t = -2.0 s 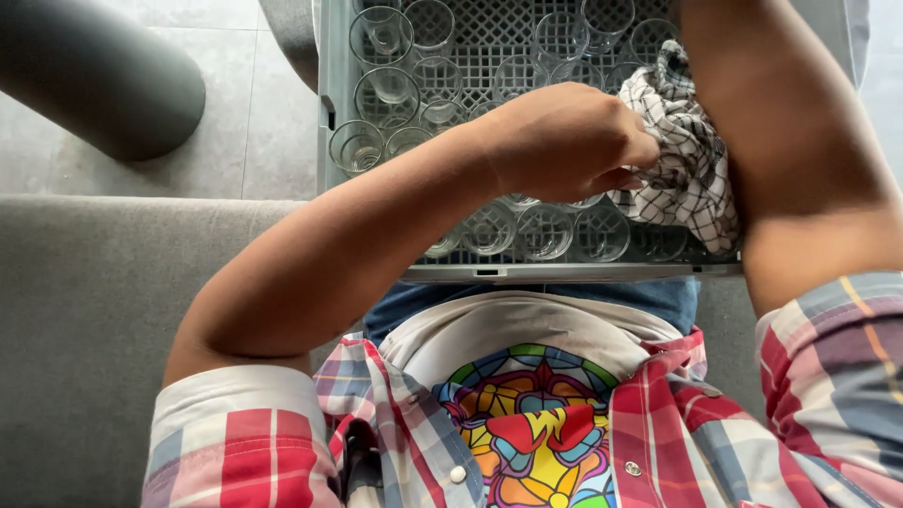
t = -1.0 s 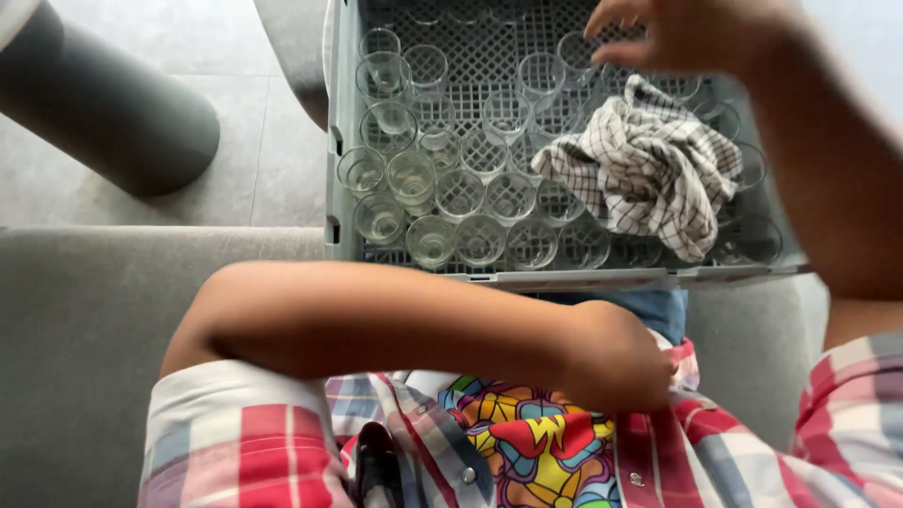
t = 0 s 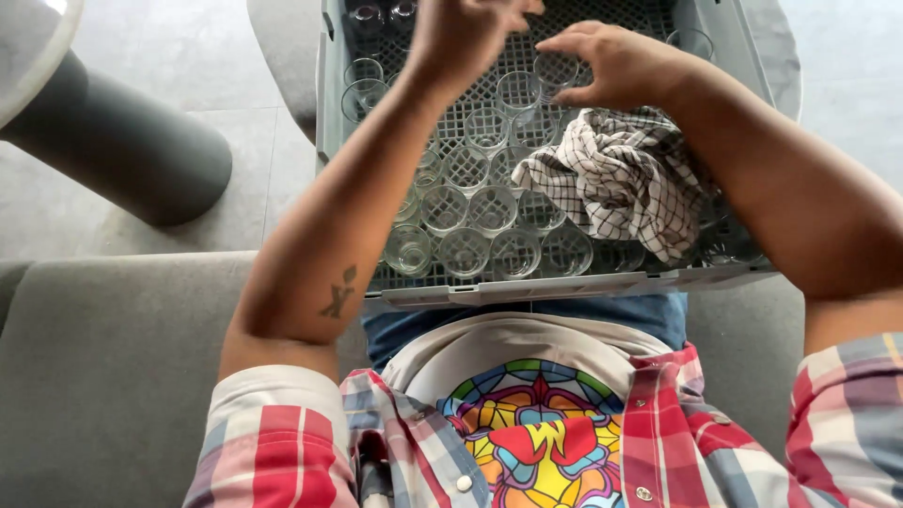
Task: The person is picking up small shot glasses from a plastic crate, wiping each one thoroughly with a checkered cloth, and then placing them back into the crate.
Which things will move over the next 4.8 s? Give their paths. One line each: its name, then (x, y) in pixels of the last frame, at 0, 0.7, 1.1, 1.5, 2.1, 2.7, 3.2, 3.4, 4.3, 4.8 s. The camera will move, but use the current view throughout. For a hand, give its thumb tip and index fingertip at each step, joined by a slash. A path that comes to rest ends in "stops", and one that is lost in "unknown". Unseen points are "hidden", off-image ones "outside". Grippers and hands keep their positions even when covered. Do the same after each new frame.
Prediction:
white checkered cloth: (621, 178) (621, 178) (621, 178) (621, 178) (621, 178) (621, 178) (630, 178) (633, 163) (566, 115) (560, 106)
small clear shot glass: (557, 72) (557, 72) (589, 32) outside outside (548, 8) outside outside hidden hidden
right hand: (558, 105)/(546, 44) (561, 88)/(539, 28) (573, 59)/outside outside (564, 7)/outside (550, 58)/outside (637, 192)/(585, 131) (642, 131)/(602, 101) (566, 78)/(562, 25) (550, 74)/(564, 7)

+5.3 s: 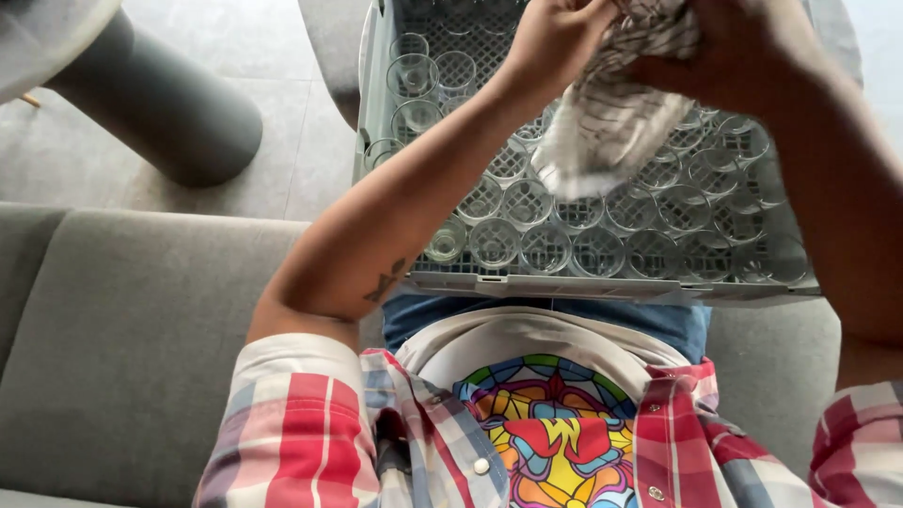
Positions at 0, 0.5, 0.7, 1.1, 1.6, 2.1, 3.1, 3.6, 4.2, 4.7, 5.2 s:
white checkered cloth: (625, 111) (640, 116) (611, 114) (676, 130) (619, 116) (656, 126) (619, 128) (661, 125) (678, 146) (634, 130) (630, 124)
small clear shot glass: hidden outside outside outside (636, 2) (651, 11) (642, 2) outside (638, 10) (641, 8) outside
left hand: outside/(618, 14) outside/(650, 2) outside/(589, 42) (665, 20)/(649, 18) (654, 3)/(647, 11) (650, 19)/outside outside (667, 5)/(608, 25) (657, 34)/(652, 0) (649, 24)/(634, 8) (658, 26)/outside

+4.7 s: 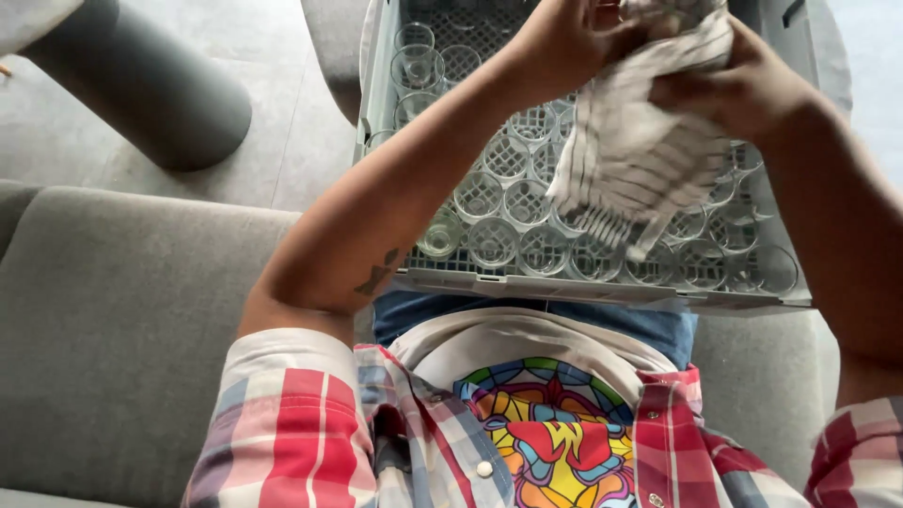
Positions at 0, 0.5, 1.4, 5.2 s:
left hand: (661, 28)/(647, 11) (670, 31)/outside (653, 54)/outside unknown
right hand: (660, 89)/(649, 27) (649, 98)/outside (662, 89)/(632, 43) unknown

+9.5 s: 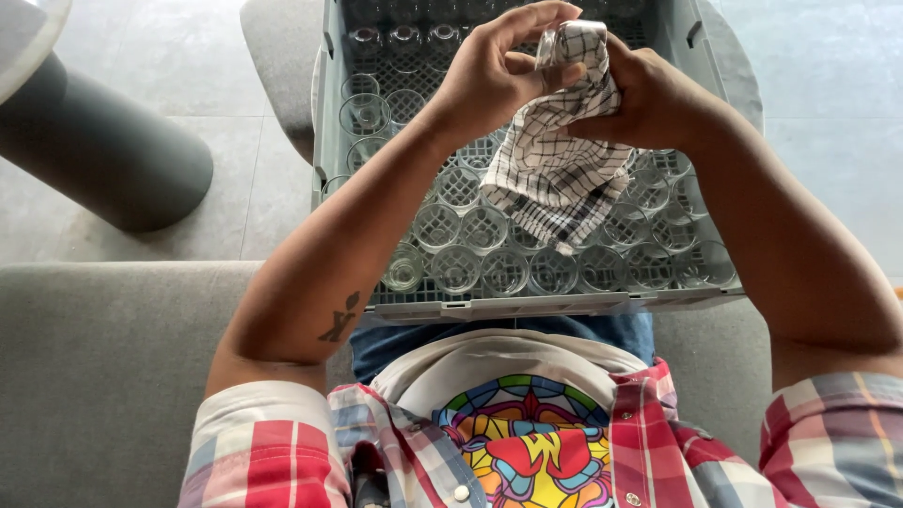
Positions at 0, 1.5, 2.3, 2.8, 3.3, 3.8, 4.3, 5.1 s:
white checkered cloth: (562, 148) (548, 165) (547, 163) (545, 161) (548, 162) (548, 165) (550, 166) (574, 154)
small clear shot glass: (564, 51) (552, 64) (548, 65) (542, 61) (545, 61) (541, 64) (543, 65) (585, 68)
left hand: (578, 72)/(574, 13) (557, 91)/(563, 33) (551, 90)/(558, 31) (547, 89)/(555, 33) (545, 90)/(554, 34) (543, 91)/(553, 37) (543, 93)/(552, 39) (591, 79)/(596, 34)
right hand: (569, 137)/(563, 45) (553, 149)/(549, 51) (550, 147)/(543, 55) (545, 148)/(541, 60) (543, 151)/(538, 66) (543, 151)/(539, 70) (541, 153)/(538, 72) (575, 139)/(582, 102)

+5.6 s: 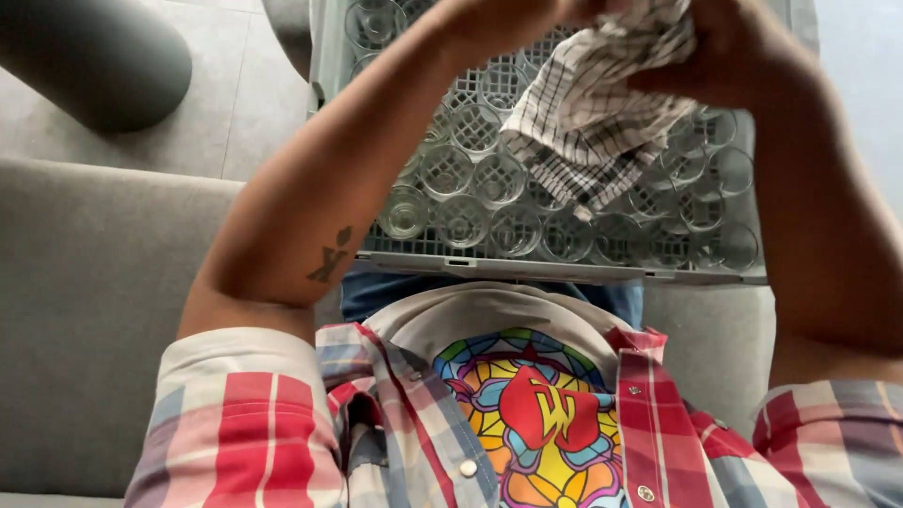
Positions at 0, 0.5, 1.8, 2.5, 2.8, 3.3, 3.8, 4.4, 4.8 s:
white checkered cloth: (595, 110) (608, 41) (619, 75) (593, 106) (614, 110) (614, 112) (583, 109) (650, 112) outside
left hand: (652, 31)/outside outside outside outside (642, 10)/outside outside (637, 14)/outside outside outside
right hand: (639, 88)/outside (692, 5)/outside (659, 27)/(653, 0) (615, 66)/outside (651, 30)/(619, 13) (665, 29)/outside (601, 77)/outside outside (603, 42)/outside

